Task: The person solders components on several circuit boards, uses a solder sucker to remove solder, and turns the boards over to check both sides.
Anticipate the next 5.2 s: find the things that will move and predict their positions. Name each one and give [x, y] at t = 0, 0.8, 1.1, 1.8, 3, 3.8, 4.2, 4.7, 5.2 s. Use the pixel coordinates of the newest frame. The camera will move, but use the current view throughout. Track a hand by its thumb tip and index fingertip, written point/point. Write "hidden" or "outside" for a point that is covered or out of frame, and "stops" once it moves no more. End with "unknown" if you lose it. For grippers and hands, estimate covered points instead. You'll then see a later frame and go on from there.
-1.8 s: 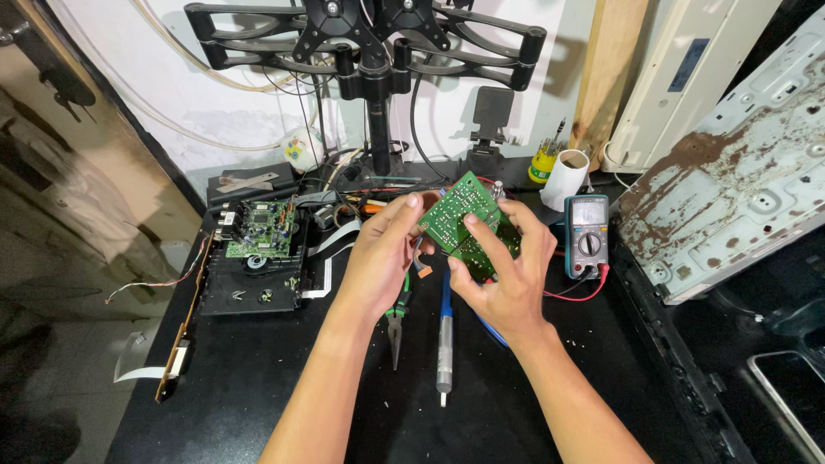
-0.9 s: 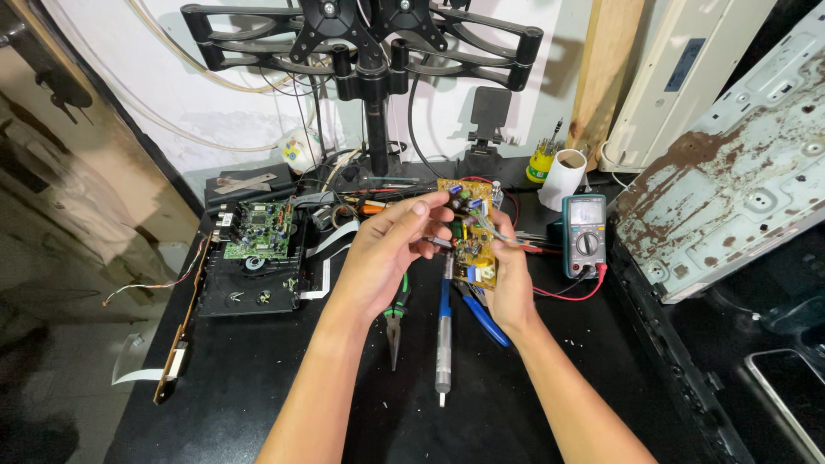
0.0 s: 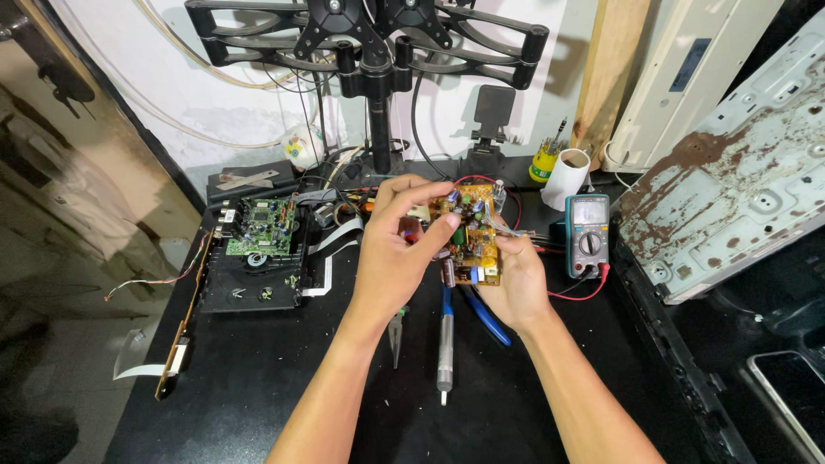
green and yellow circuit board: [469, 235] [466, 235] [466, 225] [476, 219] [491, 222] [494, 229] [493, 228] [487, 221] [439, 274]
left hand: [455, 222]/[450, 188] [461, 229]/[448, 195] [448, 222]/[447, 186] [434, 225]/[439, 202] [447, 225]/[465, 209] [476, 242]/[485, 223] [458, 229]/[463, 210] [446, 217]/[452, 204] [379, 222]/[389, 214]
right hand: [500, 237]/[468, 205] [493, 242]/[466, 217] [481, 253]/[469, 212] [472, 254]/[471, 214] [477, 251]/[498, 214] [470, 264]/[506, 226] [480, 257]/[500, 223] [480, 258]/[486, 217] [453, 302]/[438, 265]

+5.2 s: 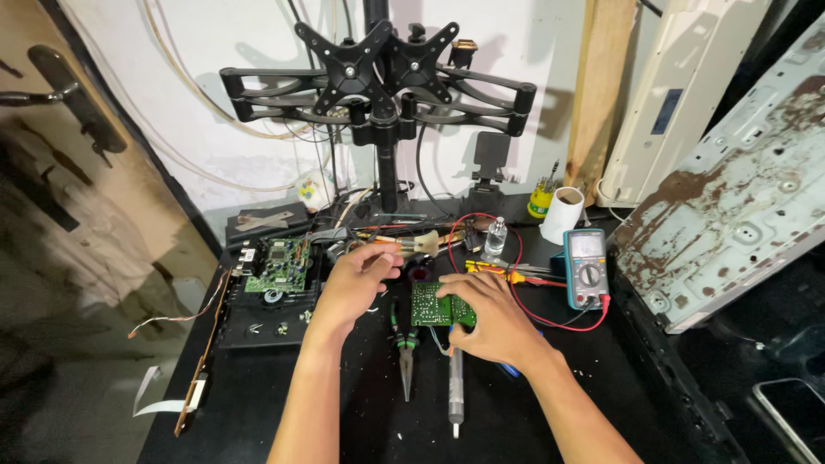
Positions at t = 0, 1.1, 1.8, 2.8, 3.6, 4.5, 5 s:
green and yellow circuit board: [446, 304] [431, 326] [432, 312] stops
white-handled soldering iron: hidden hidden hidden outside hidden [552, 212] [526, 256]
left hand: [388, 257]/[397, 250] [386, 261]/[393, 258] [601, 250]/[612, 244] outside outside [407, 255]/[412, 243] [416, 273]/[411, 257]
right hand: [459, 332]/[444, 296] [441, 343]/[428, 300] [660, 256]/[670, 230] outside unknown

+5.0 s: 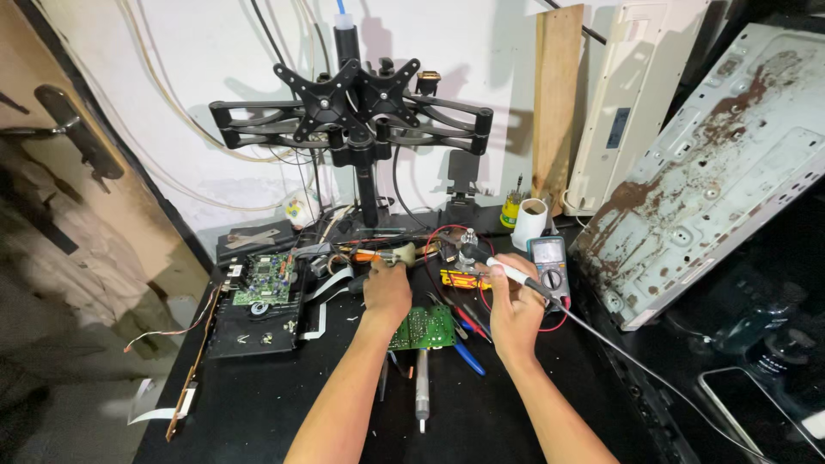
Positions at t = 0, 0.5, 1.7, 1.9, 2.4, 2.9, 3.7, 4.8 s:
white-handled soldering iron: [505, 269] [481, 289] [456, 313] [459, 305] [461, 269] [462, 289] [462, 296] [458, 301]
red and blue solder spool: [408, 288] [405, 292] [395, 329] [364, 332] [337, 330] [342, 335] [346, 332] [349, 334]
left hand: [405, 288]/[400, 272] [410, 304]/[407, 276] [393, 330]/[405, 320] [372, 335]/[377, 325] [347, 328]/[352, 323] [355, 336]/[355, 319] [361, 339]/[360, 309] [362, 339]/[362, 311]
right hand: [496, 269]/[499, 258] [453, 295]/[467, 281] [425, 319]/[439, 304] [434, 310]/[438, 297] [458, 273]/[454, 263] [452, 291]/[462, 275] [449, 299]/[461, 280] [443, 305]/[457, 285]

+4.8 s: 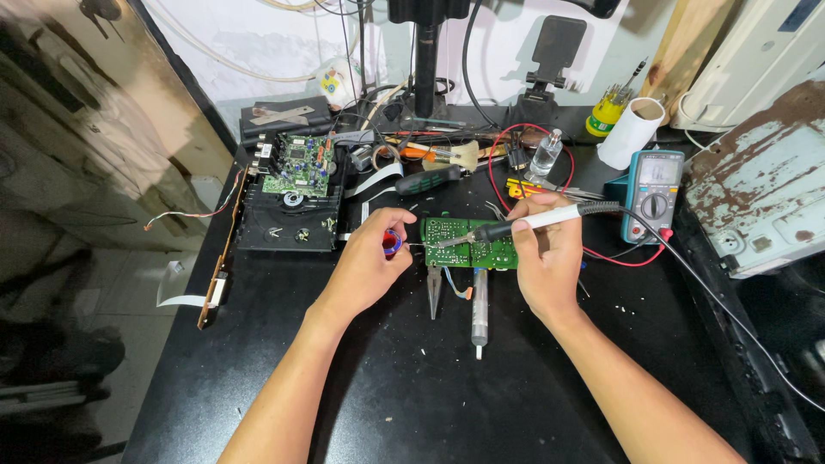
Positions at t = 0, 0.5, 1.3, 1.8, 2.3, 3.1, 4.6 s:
white-handled soldering iron: [534, 220] [533, 220] [534, 220] [533, 220] [536, 221] [533, 224] [556, 211]
red and blue solder spool: [392, 242] [391, 242] [391, 243] [391, 243] [388, 241] [393, 267] [382, 275]
left hand: [407, 251]/[410, 218] [407, 252]/[411, 219] [406, 255]/[412, 218] [407, 252]/[411, 219] [403, 251]/[410, 219] [398, 280]/[408, 252] [634, 302]/[625, 279]
right hand: [514, 223]/[535, 199] [514, 222]/[536, 200] [516, 221]/[538, 200] [515, 223]/[536, 200] [518, 220]/[540, 199] [515, 224]/[537, 202] [539, 211]/[555, 200]

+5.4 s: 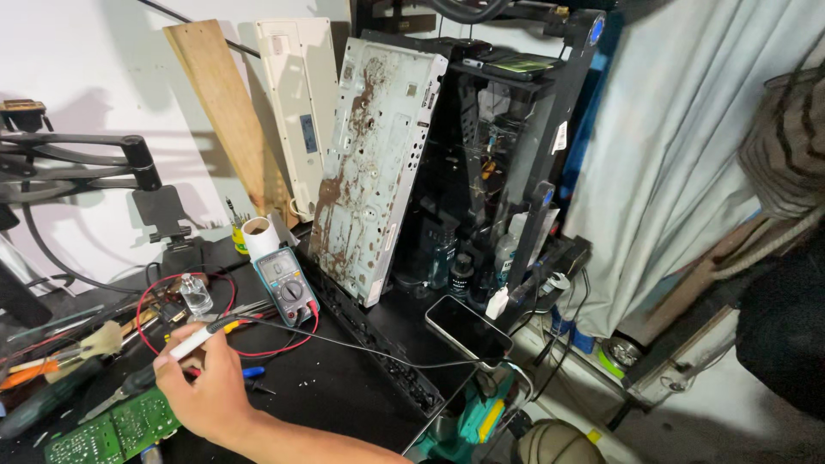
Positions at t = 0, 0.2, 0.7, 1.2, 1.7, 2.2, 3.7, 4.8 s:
white-handled soldering iron: [181, 349] [180, 354] [195, 349] [203, 343] [199, 352] [208, 349] [200, 365] [178, 384]
left hand: [292, 344]/[286, 334] [290, 340]/[285, 330] [283, 353]/[277, 343] [254, 426]/[252, 402] outside outside outside outside
right hand: [160, 362]/[179, 343] [162, 367]/[177, 343] [177, 358]/[191, 337] [187, 350]/[200, 330] [185, 357]/[195, 334] [198, 351]/[207, 331] [187, 366]/[197, 344] [163, 390]/[176, 364]

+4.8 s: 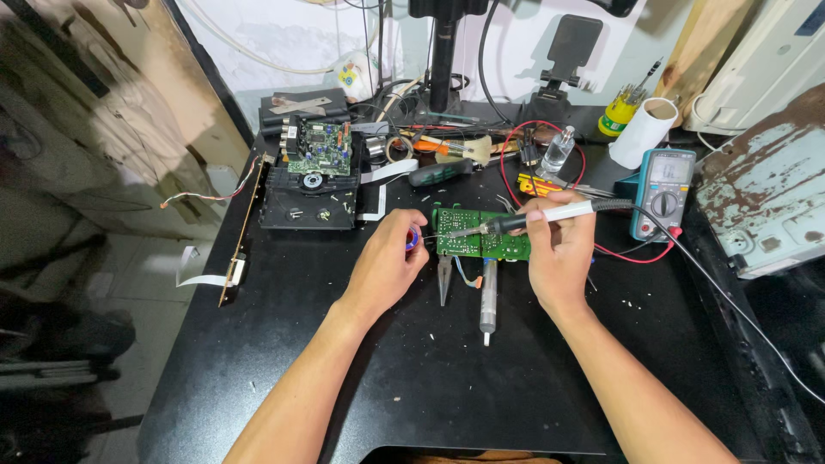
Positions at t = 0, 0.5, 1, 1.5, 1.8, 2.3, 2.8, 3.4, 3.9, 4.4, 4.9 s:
green and yellow circuit board: [483, 236] [483, 236] [483, 236] [483, 236] [483, 236] [483, 236] [482, 234] [472, 228] [464, 224] [468, 228] [474, 235]
white-handled soldering iron: [544, 215] [545, 216] [544, 215] [567, 208] [594, 199] [590, 191] [528, 221] [506, 214] [498, 210] [505, 214] [534, 208]
red and blue solder spool: [412, 238] [414, 240] [413, 240] [401, 249] [395, 249] [383, 250] stops
blue and silver solder sucker: [489, 287] [489, 287] [489, 287] [489, 287] [489, 287] [493, 276] [487, 286] [502, 298] [505, 321] [504, 311] [473, 310]
left hand: [421, 244]/[419, 220] [421, 245]/[419, 220] [421, 246]/[419, 221] [400, 255]/[407, 227] [408, 251]/[412, 226] [528, 336]/[497, 303] [506, 326]/[498, 298] [508, 345]/[508, 314] [498, 371]/[501, 306] [506, 348]/[492, 311] [450, 345]/[461, 318]
right hand: [532, 212]/[552, 197] [533, 213]/[553, 198] [532, 213]/[552, 198] [553, 204]/[574, 189] [588, 192]/[606, 181] [582, 188]/[598, 185] [499, 236]/[511, 209] [474, 261]/[488, 214] [467, 255]/[479, 210] [472, 260]/[486, 208] [505, 210]/[507, 193]

